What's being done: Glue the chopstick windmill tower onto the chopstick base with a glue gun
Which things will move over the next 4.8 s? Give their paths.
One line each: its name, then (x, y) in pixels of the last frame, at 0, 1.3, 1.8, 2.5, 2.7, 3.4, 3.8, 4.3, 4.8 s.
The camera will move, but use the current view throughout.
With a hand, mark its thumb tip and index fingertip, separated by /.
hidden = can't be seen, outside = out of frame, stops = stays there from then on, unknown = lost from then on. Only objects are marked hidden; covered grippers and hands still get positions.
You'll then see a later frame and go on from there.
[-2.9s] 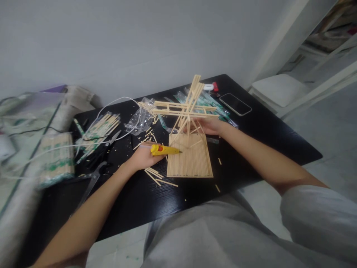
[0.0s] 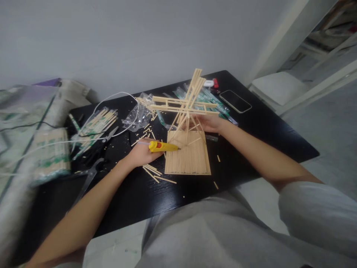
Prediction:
chopstick windmill tower: (186, 110) (183, 109) (183, 109) (181, 112) stops
right hand: (191, 113)/(183, 121) (188, 113)/(183, 121) (186, 115)/(182, 121) (184, 118)/(181, 121) stops

